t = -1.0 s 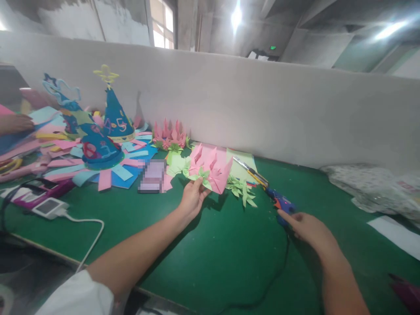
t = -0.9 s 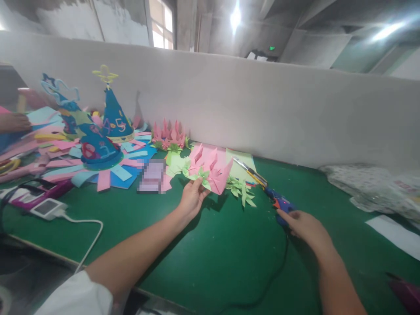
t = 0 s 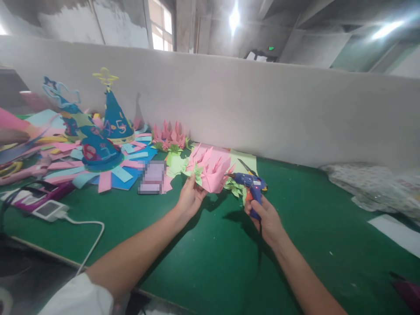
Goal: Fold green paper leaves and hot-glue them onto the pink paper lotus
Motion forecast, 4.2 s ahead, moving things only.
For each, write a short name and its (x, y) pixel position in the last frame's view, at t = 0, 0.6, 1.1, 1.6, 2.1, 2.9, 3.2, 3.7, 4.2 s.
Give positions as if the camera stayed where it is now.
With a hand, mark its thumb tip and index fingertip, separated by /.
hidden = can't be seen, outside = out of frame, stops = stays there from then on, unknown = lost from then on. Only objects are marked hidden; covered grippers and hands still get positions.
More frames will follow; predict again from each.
blue hot glue gun: (253, 187) (255, 189) (242, 195) (242, 197) (242, 195) (237, 200) (238, 200) (247, 195) (278, 187)
left hand: (195, 173)/(199, 171) (217, 187)/(213, 179) (214, 184)/(208, 181) (214, 185)/(205, 177) (215, 186)/(206, 178) (216, 185)/(206, 177) (214, 184)/(204, 177) (213, 183)/(204, 173) (210, 182)/(201, 175)
right hand: (250, 199)/(251, 200) (250, 203)/(251, 212) (240, 207)/(237, 209) (238, 209)/(239, 212) (239, 207)/(241, 213) (235, 211)/(238, 214) (236, 210)/(239, 212) (243, 208)/(245, 206) (275, 193)/(275, 197)

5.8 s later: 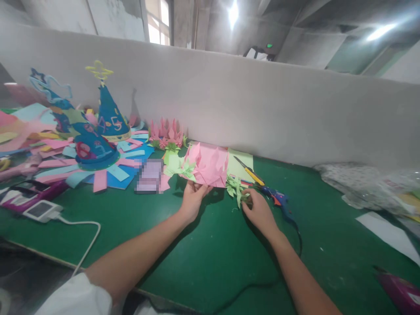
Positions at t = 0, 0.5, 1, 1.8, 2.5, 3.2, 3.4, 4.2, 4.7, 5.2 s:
pink paper lotus: (208, 167) (207, 167) (208, 168) (207, 168) (207, 169) (208, 169) (209, 169) (209, 172) (212, 179) (212, 179)
folded green paper leaf: (243, 197) (242, 197) (246, 193) (211, 181) (209, 181) (210, 181) (211, 181) (210, 180) (221, 180) (220, 183)
left hand: (209, 184)/(201, 176) (210, 184)/(202, 175) (210, 184)/(202, 176) (216, 188)/(206, 178) (215, 187)/(208, 176) (217, 189)/(211, 178) (217, 189)/(212, 178) (210, 182)/(205, 177) (212, 183)/(208, 180) (218, 185)/(219, 188)
right hand: (245, 201)/(242, 194) (247, 199)/(245, 199) (250, 192)/(247, 194) (221, 185)/(215, 185) (218, 185)/(212, 186) (218, 187)/(213, 187) (219, 187)/(213, 188) (232, 193)/(225, 191) (221, 203)/(223, 192) (221, 207)/(214, 199)

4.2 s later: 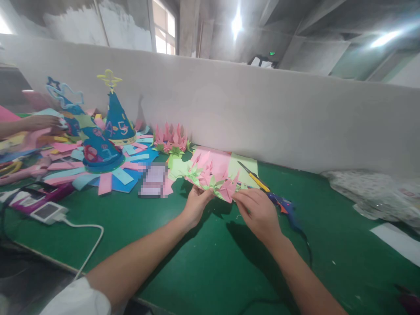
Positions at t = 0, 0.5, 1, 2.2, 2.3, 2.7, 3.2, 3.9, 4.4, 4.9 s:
pink paper lotus: (213, 178) (215, 184) (215, 184) (214, 172) (212, 171) (207, 169) (208, 167) (211, 171) stops
blue hot glue gun: (284, 205) (284, 205) (284, 205) (284, 205) (284, 205) hidden hidden (255, 192) (244, 196) (238, 196)
folded green paper leaf: (214, 186) (225, 186) (224, 189) (201, 176) (198, 175) (188, 172) (185, 172) (188, 176) stops
folded green paper leaf: hidden hidden hidden (236, 194) (235, 195) (231, 202) stops
left hand: (214, 188)/(209, 182) (216, 189)/(212, 185) (222, 191)/(222, 193) (198, 174)/(202, 173) (196, 173)/(201, 171) (211, 186)/(202, 170) (205, 180)/(200, 181) (212, 185)/(205, 186) (214, 187)/(207, 187) (214, 186)/(208, 183)
right hand: (236, 199)/(230, 197) (225, 209)/(227, 198) (225, 214)/(218, 205) (239, 204)/(235, 196) (237, 204)/(233, 196) (265, 199)/(263, 198) unknown

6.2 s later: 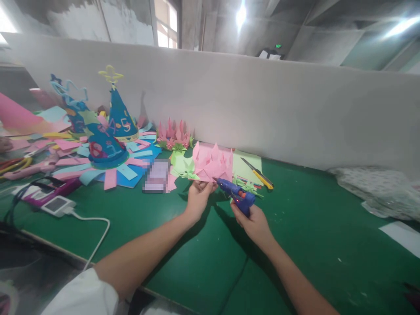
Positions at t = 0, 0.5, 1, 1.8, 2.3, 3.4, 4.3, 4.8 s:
blue hot glue gun: (239, 194) (249, 193) (240, 195) (292, 189) hidden (293, 205) stops
folded green paper leaf: (235, 197) (235, 197) (235, 197) (235, 197) (235, 197) (243, 191) (206, 178) (206, 178)
left hand: (216, 181)/(211, 181) (214, 180)/(209, 181) (216, 181)/(213, 181) (211, 178)/(204, 180) (210, 179)/(203, 182) (214, 181)/(208, 181) (215, 181)/(209, 176) (216, 181)/(209, 175)
right hand: (232, 205)/(234, 213) (241, 203)/(238, 201) (234, 205)/(239, 216) (284, 192)/(285, 197) unknown

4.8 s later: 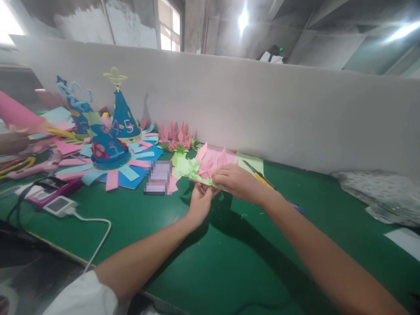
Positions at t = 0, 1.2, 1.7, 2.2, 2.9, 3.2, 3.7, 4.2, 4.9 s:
pink paper lotus: (214, 166) (215, 166) (216, 171) (217, 172) (223, 174) (219, 173) (223, 172) (225, 171) (217, 167)
folded green paper leaf: (209, 181) (207, 181) (213, 181) (214, 182) (214, 180) (208, 178) (209, 177) (205, 176) (193, 173)
left hand: (218, 184)/(211, 178) (215, 183)/(210, 184) (215, 182)/(209, 184) (214, 182)/(207, 182) (213, 180)/(210, 183) (207, 177)/(205, 177) (207, 176)/(205, 178) (204, 173)/(207, 173) (214, 182)/(211, 185)
right hand: (218, 183)/(218, 189) (218, 185)/(205, 185) (234, 186)/(225, 182) (238, 194)/(236, 196) (242, 194)/(241, 178) (242, 189)/(234, 188) (245, 188)/(242, 186) (243, 190)/(244, 186) (266, 194)/(266, 193)

